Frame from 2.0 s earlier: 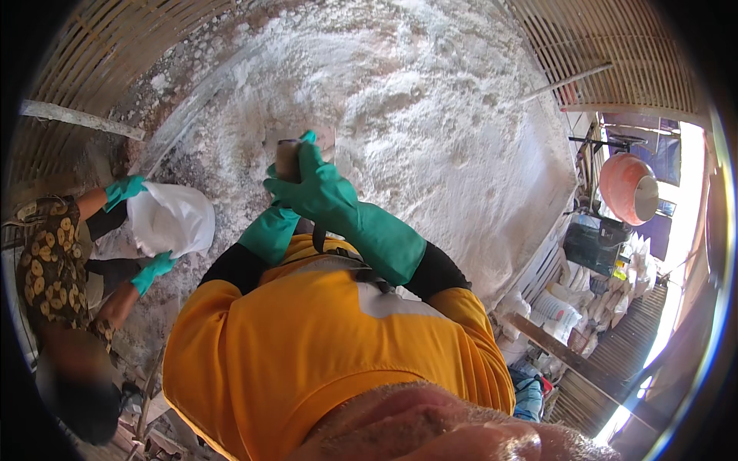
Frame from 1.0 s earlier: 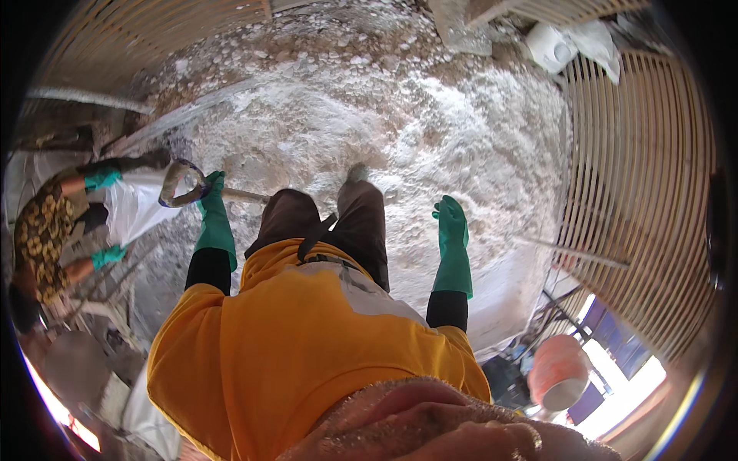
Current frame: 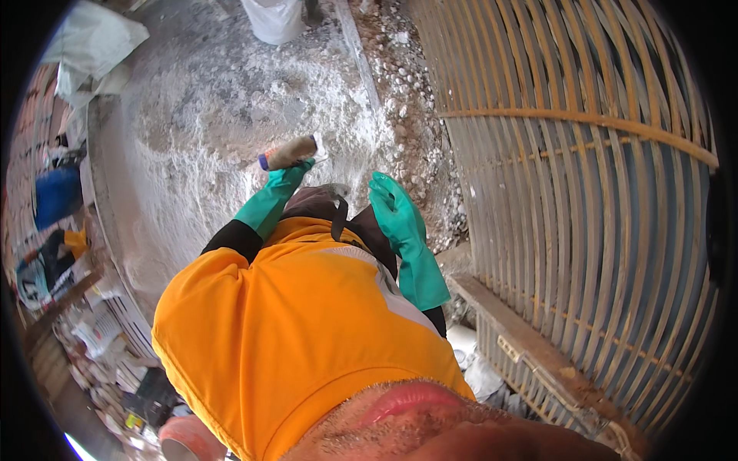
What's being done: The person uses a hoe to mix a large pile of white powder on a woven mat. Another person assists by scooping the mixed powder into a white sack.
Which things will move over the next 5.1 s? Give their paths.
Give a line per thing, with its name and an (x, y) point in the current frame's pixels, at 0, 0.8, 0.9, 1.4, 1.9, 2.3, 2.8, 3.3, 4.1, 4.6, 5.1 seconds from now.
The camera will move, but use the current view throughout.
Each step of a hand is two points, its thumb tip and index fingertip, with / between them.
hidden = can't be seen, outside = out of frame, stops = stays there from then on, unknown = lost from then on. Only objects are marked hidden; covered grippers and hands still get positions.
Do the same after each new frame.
wooden shovel with blue D-grip: (293, 151) (360, 216) (354, 217) (366, 202) (366, 192) (382, 181) (331, 210) (341, 207) (296, 184) (333, 165) (326, 160)
left hand: (311, 158)/(311, 150) (380, 212)/(372, 193) (378, 214)/(369, 195) (362, 192)/(369, 183) (380, 181)/(376, 171) (396, 174)/(391, 163) (345, 195)/(340, 181) (337, 214)/(334, 204) (307, 201)/(302, 195) (365, 188)/(361, 181) (349, 182)/(348, 180)
right hand: (375, 198)/(382, 177) (379, 218)/(365, 209) (375, 216)/(359, 207) (378, 211)/(369, 198) (381, 200)/(375, 187) (396, 182)/(388, 174) (339, 225)/(335, 216) (348, 210)/(345, 204) (305, 206)/(308, 197) (370, 188)/(369, 180) (346, 172)/(347, 168)

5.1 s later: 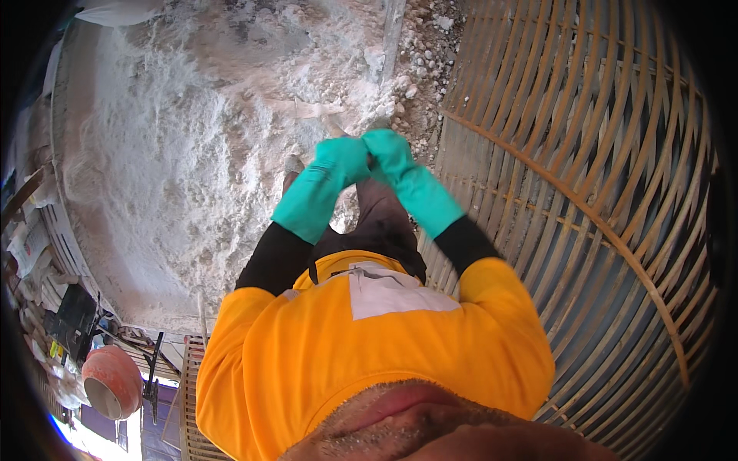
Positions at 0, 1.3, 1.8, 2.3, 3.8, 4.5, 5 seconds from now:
wooden shovel with blue D-grip: (338, 131) (413, 146) (406, 129) (383, 96) (357, 143) (355, 139) (369, 133)
left hand: (354, 166)/(352, 160) (409, 156)/(411, 150) (407, 135)/(399, 135) (412, 133)/(406, 127) (358, 216)/(353, 204) (349, 195)/(351, 212) (374, 180)/(379, 194)
right hand: (357, 155)/(359, 151) (417, 143)/(413, 138) (407, 128)/(405, 126) (406, 118)/(409, 113) (351, 227)/(353, 209) (356, 209)/(355, 200) (384, 187)/(389, 182)

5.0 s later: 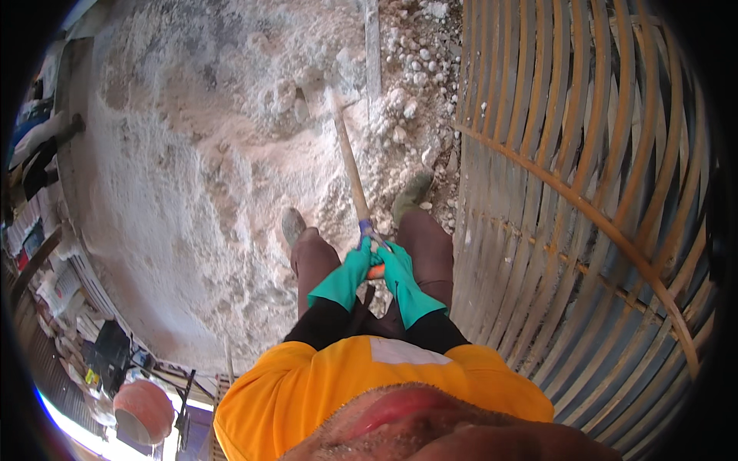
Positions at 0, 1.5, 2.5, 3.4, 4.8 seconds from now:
wooden shovel with blue D-grip: (354, 179) (313, 208) (315, 120) (286, 263) (333, 247)
left hand: (369, 238)/(378, 255) (343, 197)/(346, 185) (354, 122)/(342, 101) (322, 260)/(319, 252) (398, 256)/(401, 239)
right hand: (379, 250)/(388, 239) (353, 173)/(365, 130) (352, 59)/(347, 50) (320, 284)/(335, 275) (458, 275)/(458, 235)

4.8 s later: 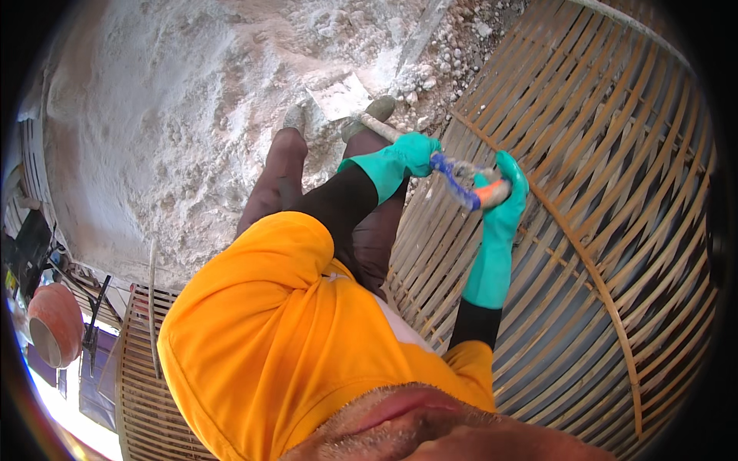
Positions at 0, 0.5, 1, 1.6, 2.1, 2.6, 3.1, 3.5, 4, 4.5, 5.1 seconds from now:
wooden shovel with blue D-grip: (398, 138) (411, 165) (330, 178) (225, 132) (233, 114) (219, 68) (241, 86) (265, 87) (306, 102) (201, 125) (178, 108)
left hand: (429, 166)/(433, 157) (412, 168)/(415, 155) (351, 151)/(360, 155) (263, 136)/(267, 121) (268, 111)/(274, 103) (250, 79)/(262, 70) (275, 95)/(280, 98) (268, 83)/(299, 95) (339, 115)/(343, 116) (238, 102)/(245, 96) (222, 85)/(220, 95)
right hand: (501, 169)/(501, 153) (461, 195)/(468, 190) (377, 232)/(367, 212) (205, 188)/(202, 158) (203, 130)/(217, 106) (197, 74)/(222, 53) (233, 113)/(249, 108) (244, 120)/(257, 109) (317, 192)/(325, 180) (185, 190)/(190, 153) (142, 146)/(154, 111)

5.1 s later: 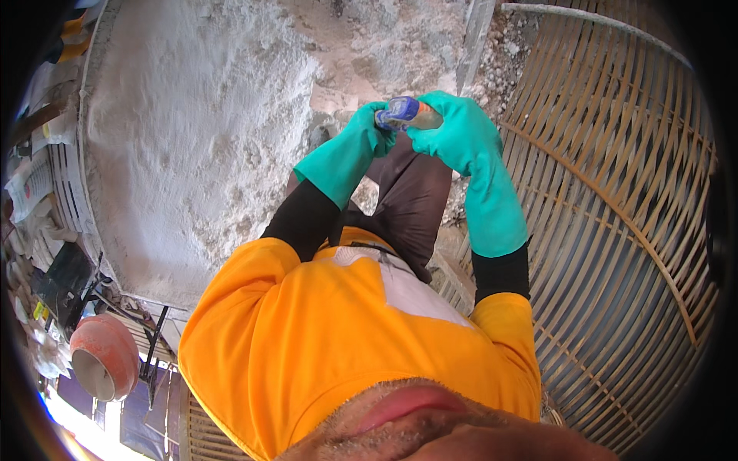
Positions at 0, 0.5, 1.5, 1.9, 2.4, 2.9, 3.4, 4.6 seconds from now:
wooden shovel with blue D-grip: (378, 118) (361, 113) (399, 124) (428, 115) (400, 151) (394, 164) (376, 128) (446, 137)
left hand: (383, 107)/(384, 114) (374, 112)/(376, 110) (398, 121)/(398, 123) (423, 104)/(426, 103) (402, 143)/(407, 141) (398, 158)/(400, 157) (370, 130)/(372, 131) (454, 131)/(456, 131)
right hand: (416, 137)/(415, 113) (395, 134)/(398, 118) (439, 170)/(444, 167) (467, 174)/(474, 157) (451, 170)/(440, 146) (445, 199)/(444, 175) (373, 175)/(370, 159) (490, 196)/(494, 178)

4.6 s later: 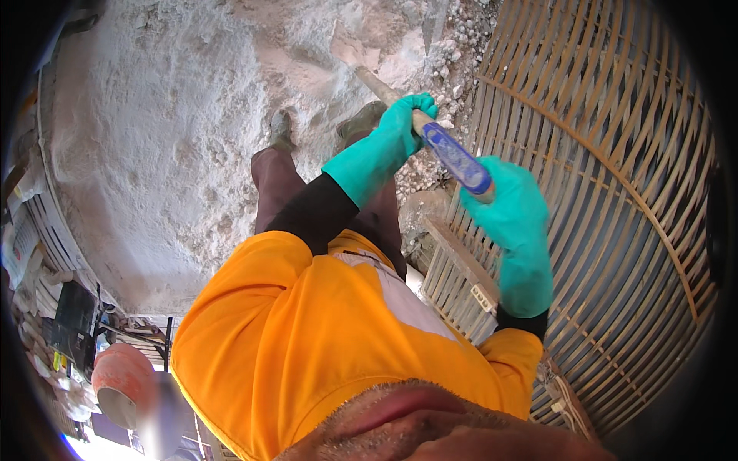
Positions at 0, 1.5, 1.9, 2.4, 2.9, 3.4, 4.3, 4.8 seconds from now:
wooden shovel with blue D-grip: (409, 112) (353, 109) (405, 126) (427, 140) (452, 171) (434, 137) (424, 86) (475, 104)
left hand: (421, 98)/(423, 98) (361, 111)/(365, 112) (438, 135)/(437, 137) (431, 125)/(427, 129) (465, 158)/(467, 159) (442, 146)/(443, 129) (451, 104)/(449, 93) (482, 122)/(478, 115)
right hand: (468, 190)/(472, 165) (345, 157)/(344, 145) (453, 178)/(450, 173) (445, 165)/(445, 160) (495, 229)/(487, 215) (474, 157)/(449, 126) (447, 77)/(448, 71) (517, 120)/(517, 116)

